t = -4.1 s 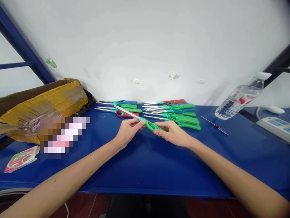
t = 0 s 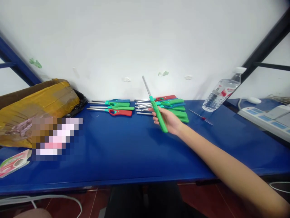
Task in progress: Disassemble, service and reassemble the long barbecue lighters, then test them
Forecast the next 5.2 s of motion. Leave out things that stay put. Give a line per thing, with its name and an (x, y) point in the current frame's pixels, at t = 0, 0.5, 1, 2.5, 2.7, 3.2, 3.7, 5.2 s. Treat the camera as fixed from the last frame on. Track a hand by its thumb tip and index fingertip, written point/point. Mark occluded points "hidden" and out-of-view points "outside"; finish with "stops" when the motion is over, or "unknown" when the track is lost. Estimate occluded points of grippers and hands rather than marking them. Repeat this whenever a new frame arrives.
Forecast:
green long barbecue lighter: (156, 109) (152, 114) (149, 112) (140, 119) (139, 119) (141, 117) (140, 116) (138, 120)
right hand: (155, 108)/(152, 110) (152, 117)/(148, 114) (153, 112)/(147, 114) (145, 118)/(143, 126) (144, 119)/(143, 127) (146, 117)/(143, 123) (144, 118)/(143, 125) (143, 119)/(143, 127)

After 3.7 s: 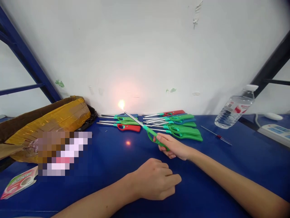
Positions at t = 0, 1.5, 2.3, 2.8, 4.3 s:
green long barbecue lighter: (151, 133) (149, 137) (152, 136) (157, 140) (118, 132)
left hand: (174, 183)/(174, 181) (176, 186)/(180, 183) (167, 162)/(174, 160) (156, 143)/(163, 135) (121, 135)/(126, 122)
right hand: (155, 135)/(155, 142) (155, 136)/(154, 145) (158, 149)/(152, 139) (159, 147)/(154, 143) (159, 143)/(154, 143)

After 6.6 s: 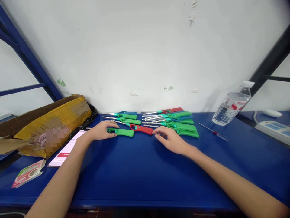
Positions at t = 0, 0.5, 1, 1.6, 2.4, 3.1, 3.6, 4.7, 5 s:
green long barbecue lighter: (115, 131) (129, 128) (142, 144) stops
small red-handled screwdriver: (215, 133) (215, 133) (215, 133) (215, 133) (214, 133) (165, 115) (170, 116) (168, 119) (165, 121)
left hand: (116, 134)/(118, 128) (131, 132)/(136, 127) (150, 141)/(151, 143) (108, 123)/(110, 122) (105, 128)/(105, 129) (113, 127)/(113, 129) (114, 125)/(114, 126) (144, 120)/(143, 118) (144, 120)/(144, 117)
right hand: (157, 136)/(152, 135) (163, 123)/(159, 122) (159, 128)/(155, 130) (173, 118)/(170, 118) (212, 134)/(217, 136) (165, 116)/(164, 116) (167, 118)/(167, 118) (167, 119)/(168, 120) (165, 121)/(165, 122)

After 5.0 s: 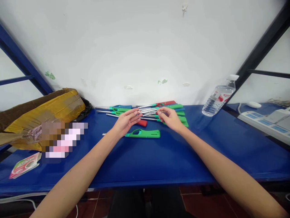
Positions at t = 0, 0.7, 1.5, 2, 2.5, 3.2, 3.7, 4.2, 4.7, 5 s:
small red-handled screwdriver: (157, 112) (156, 113) (155, 113) (156, 112) (156, 113) (156, 114) (158, 112) (159, 110) (165, 105) (166, 105)
left hand: (137, 113)/(138, 109) (139, 113)/(139, 110) (140, 115)/(140, 113) (136, 115)/(136, 114) (131, 126)/(134, 126) (131, 125)/(132, 126) (134, 124)/(135, 125) (140, 124)/(142, 121) (156, 130)/(159, 129) (157, 130)/(159, 131)
right hand: (157, 112)/(157, 113) (156, 113)/(157, 114) (156, 113)/(156, 114) (157, 111)/(157, 113) (156, 113)/(157, 114) (155, 113)/(156, 115) (157, 111)/(158, 113) (159, 109)/(159, 110) (164, 104)/(164, 105) (164, 104)/(163, 105)

